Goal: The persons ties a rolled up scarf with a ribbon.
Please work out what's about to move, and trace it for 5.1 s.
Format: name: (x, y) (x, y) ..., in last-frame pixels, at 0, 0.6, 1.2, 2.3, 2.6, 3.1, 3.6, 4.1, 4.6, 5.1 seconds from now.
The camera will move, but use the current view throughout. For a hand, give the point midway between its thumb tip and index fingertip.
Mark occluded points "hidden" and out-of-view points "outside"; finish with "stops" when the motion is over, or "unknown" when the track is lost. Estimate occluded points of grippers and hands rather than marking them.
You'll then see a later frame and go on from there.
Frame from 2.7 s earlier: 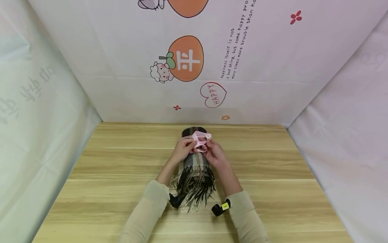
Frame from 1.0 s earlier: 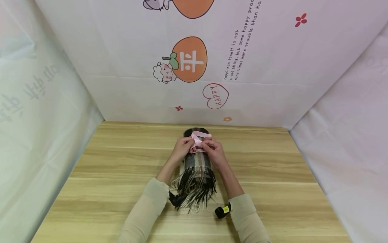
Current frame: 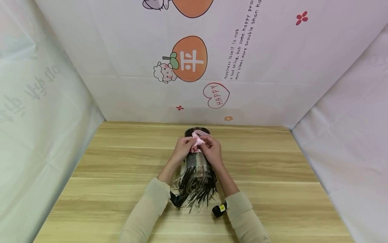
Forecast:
right hand: (204, 141) (205, 140) (206, 139) (210, 136) (210, 134) (211, 132) (212, 134) (213, 137) (218, 137) (216, 138)

